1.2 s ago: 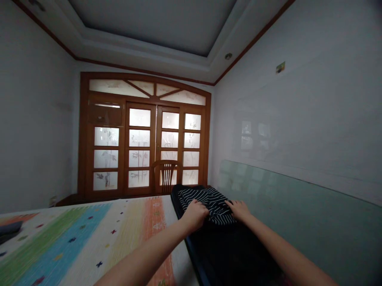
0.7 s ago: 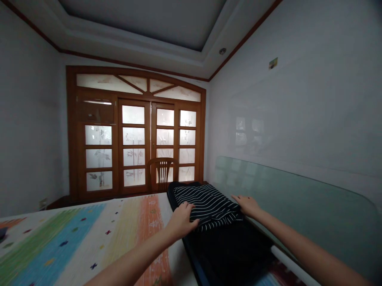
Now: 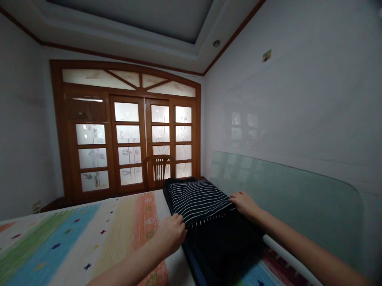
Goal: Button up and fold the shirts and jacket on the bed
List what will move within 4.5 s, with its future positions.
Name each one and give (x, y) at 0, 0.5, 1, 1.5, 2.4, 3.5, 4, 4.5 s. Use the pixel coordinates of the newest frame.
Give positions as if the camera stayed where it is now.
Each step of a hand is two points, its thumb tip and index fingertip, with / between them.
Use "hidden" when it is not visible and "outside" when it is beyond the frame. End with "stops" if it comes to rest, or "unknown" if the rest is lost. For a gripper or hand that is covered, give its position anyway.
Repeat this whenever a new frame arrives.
left hand: (184, 229)/(182, 233) (201, 218)/(197, 208) outside/(177, 272) unknown
right hand: (236, 203)/(229, 204) (206, 205)/(207, 198) (221, 216)/(217, 210) (213, 240)/(210, 233) (146, 275)/(146, 265) (147, 276)/(146, 263) (144, 277)/(144, 265) (136, 276)/(139, 267)

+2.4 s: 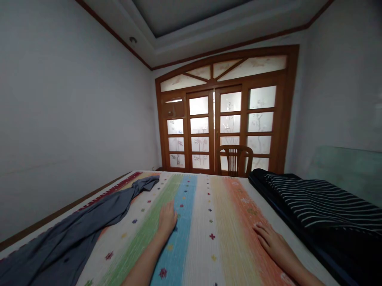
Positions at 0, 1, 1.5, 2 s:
gray-blue button-up shirt: (75, 237) (80, 248) (138, 248) (207, 248)
left hand: (173, 214)/(173, 204) (145, 211)/(147, 213) unknown

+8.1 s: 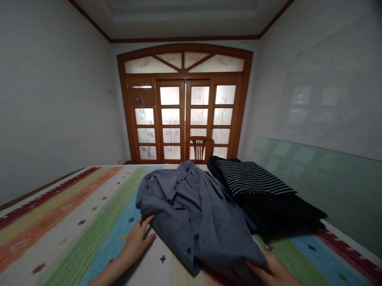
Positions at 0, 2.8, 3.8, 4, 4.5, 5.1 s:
gray-blue button-up shirt: (194, 217) (184, 250) (184, 220) (183, 220) (182, 221) (182, 225)

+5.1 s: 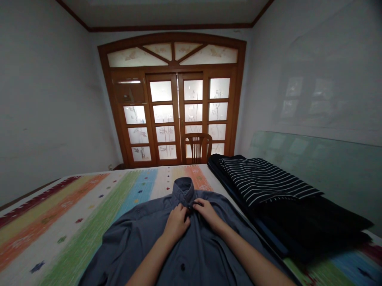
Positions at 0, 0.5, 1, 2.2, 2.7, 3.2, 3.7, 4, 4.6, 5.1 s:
left hand: (186, 218)/(190, 215) (188, 219)/(189, 218) (181, 201)/(181, 200) (184, 208)/(184, 206) (184, 205)/(184, 209) (189, 207)/(187, 211) (186, 208)/(184, 213) (185, 208)/(182, 204) (182, 208)/(180, 206) (183, 213)/(185, 212)
right hand: (194, 205)/(192, 208) (196, 203)/(194, 203) (192, 207)/(188, 204) (187, 208)/(183, 207) (189, 211)/(186, 210) (189, 211)/(188, 210) (189, 210)/(188, 209) (189, 211)/(187, 208) (188, 217)/(183, 208) (192, 208)/(185, 208)

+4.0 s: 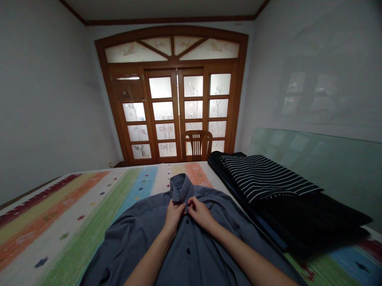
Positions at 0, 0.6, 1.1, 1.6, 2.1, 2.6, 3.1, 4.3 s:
gray-blue button-up shirt: (188, 241) (188, 241) (188, 243) (188, 245) (188, 250) (189, 251) (188, 252) (189, 256)
left hand: (186, 204)/(182, 201) (182, 205)/(181, 202) (184, 209)/(186, 208) (185, 207)/(186, 209) (184, 208)/(186, 206) (183, 208)/(185, 208) (184, 205)/(184, 207) (184, 205)/(187, 204)

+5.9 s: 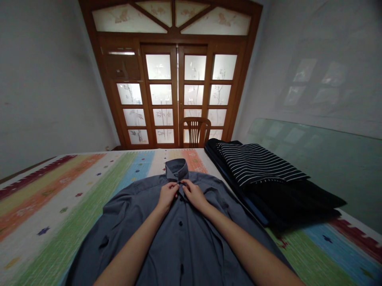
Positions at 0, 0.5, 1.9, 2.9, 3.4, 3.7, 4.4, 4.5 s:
left hand: (180, 185)/(180, 187) (182, 190)/(185, 190) (177, 193)/(178, 198) (184, 196)/(182, 199) stops
right hand: (184, 187)/(180, 183) (184, 187)/(182, 187) (189, 195)/(187, 196) (186, 194)/(185, 196) (186, 194)/(185, 195) (186, 194)/(185, 195) (183, 197)/(183, 195) (182, 197)/(184, 194)

